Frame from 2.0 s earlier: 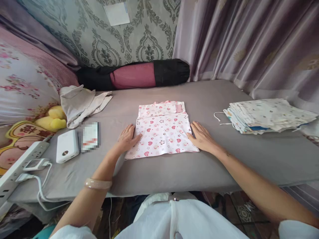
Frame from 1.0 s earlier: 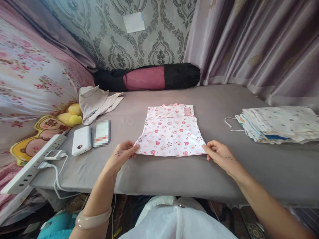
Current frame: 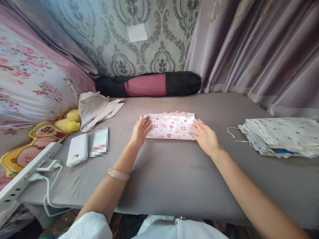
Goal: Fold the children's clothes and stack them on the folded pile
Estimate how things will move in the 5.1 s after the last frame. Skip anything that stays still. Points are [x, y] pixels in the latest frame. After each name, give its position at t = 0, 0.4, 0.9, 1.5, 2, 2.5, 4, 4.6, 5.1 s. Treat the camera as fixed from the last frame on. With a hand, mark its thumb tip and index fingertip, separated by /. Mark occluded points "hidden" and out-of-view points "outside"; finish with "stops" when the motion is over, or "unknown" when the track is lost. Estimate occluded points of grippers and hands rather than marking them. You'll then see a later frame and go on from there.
left hand: [141, 117]/[146, 116] [141, 112]/[148, 110] [142, 111]/[147, 110] [154, 113]/[151, 111] [169, 121]/[168, 115] [169, 122]/[166, 115] [160, 120]/[154, 115] [156, 119]/[151, 116] [136, 113]/[140, 114]
right hand: [201, 123]/[198, 117] [198, 116]/[193, 112] [196, 114]/[191, 112] [192, 114]/[190, 111] [172, 122]/[170, 115] [171, 123]/[170, 116] [181, 121]/[184, 115] [188, 119]/[191, 115] [178, 121]/[180, 116]

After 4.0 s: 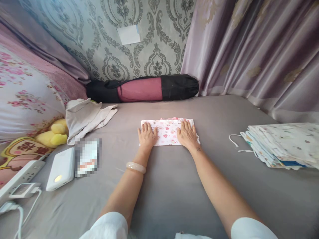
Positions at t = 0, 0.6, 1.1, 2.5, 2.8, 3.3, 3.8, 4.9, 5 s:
left hand: [156, 128]/[150, 123] [151, 128]/[146, 123] [129, 122]/[134, 122] [127, 126]/[129, 125] [127, 126]/[128, 125] [126, 127]/[128, 125] [119, 123]/[125, 122] [154, 128]/[154, 124] [157, 131]/[157, 127]
right hand: [179, 129]/[182, 121] [186, 126]/[189, 121] [176, 129]/[178, 123] [153, 127]/[158, 121] [152, 127]/[157, 121] [147, 129]/[152, 121] [139, 129]/[141, 122] [159, 127]/[162, 120] [160, 129]/[163, 122]

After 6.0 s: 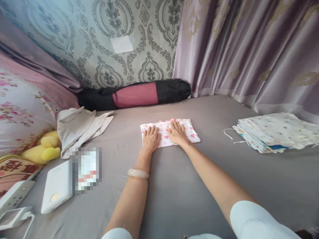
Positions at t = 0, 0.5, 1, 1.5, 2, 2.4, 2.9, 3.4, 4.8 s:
white and pink patterned baby shirt: [168, 133] [168, 133] [168, 133] [171, 133] [169, 135] [170, 134] [169, 131] [175, 111] [173, 139]
left hand: [160, 134]/[160, 129] [159, 134]/[158, 129] [159, 133]/[156, 128] [153, 126]/[154, 127] [152, 128]/[152, 125] [152, 128]/[151, 127] [151, 124]/[151, 121] [148, 108]/[151, 105] [172, 138]/[169, 129]
right hand: [169, 129]/[171, 122] [175, 128]/[177, 122] [183, 127]/[186, 121] [184, 122]/[184, 123] [183, 123]/[184, 120] [183, 123]/[183, 121] [189, 118]/[185, 114] [202, 107]/[199, 105] [176, 138]/[173, 129]

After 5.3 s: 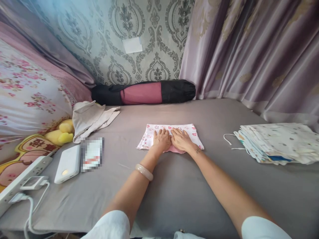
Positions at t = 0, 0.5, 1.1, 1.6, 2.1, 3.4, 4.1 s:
left hand: [170, 135]/[168, 133] [170, 133]/[170, 128] [168, 131]/[167, 126] [165, 131]/[161, 126] [159, 130]/[155, 126] [149, 135]/[148, 133] [146, 135]/[142, 137]
right hand: [172, 136]/[170, 131] [172, 133]/[171, 128] [175, 132]/[174, 126] [178, 131]/[178, 126] [181, 130]/[182, 125] [184, 132]/[186, 126] [166, 133]/[169, 127]

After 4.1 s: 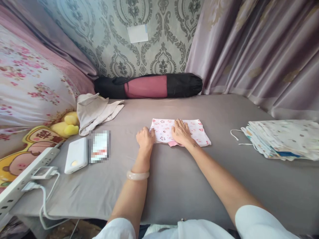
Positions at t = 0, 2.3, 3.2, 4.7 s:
left hand: [152, 129]/[148, 131] [144, 127]/[145, 125] [145, 127]/[146, 125] [140, 126]/[141, 124]

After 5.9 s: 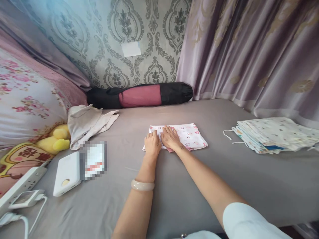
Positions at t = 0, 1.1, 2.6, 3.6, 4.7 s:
left hand: [157, 137]/[157, 133] [173, 140]/[169, 133] [178, 143]/[176, 136] [148, 136]/[146, 137] [152, 135]/[148, 136]
right hand: [162, 133]/[163, 128] [179, 132]/[178, 127] [179, 139]/[177, 132] [200, 131]/[200, 133] [192, 131]/[192, 128]

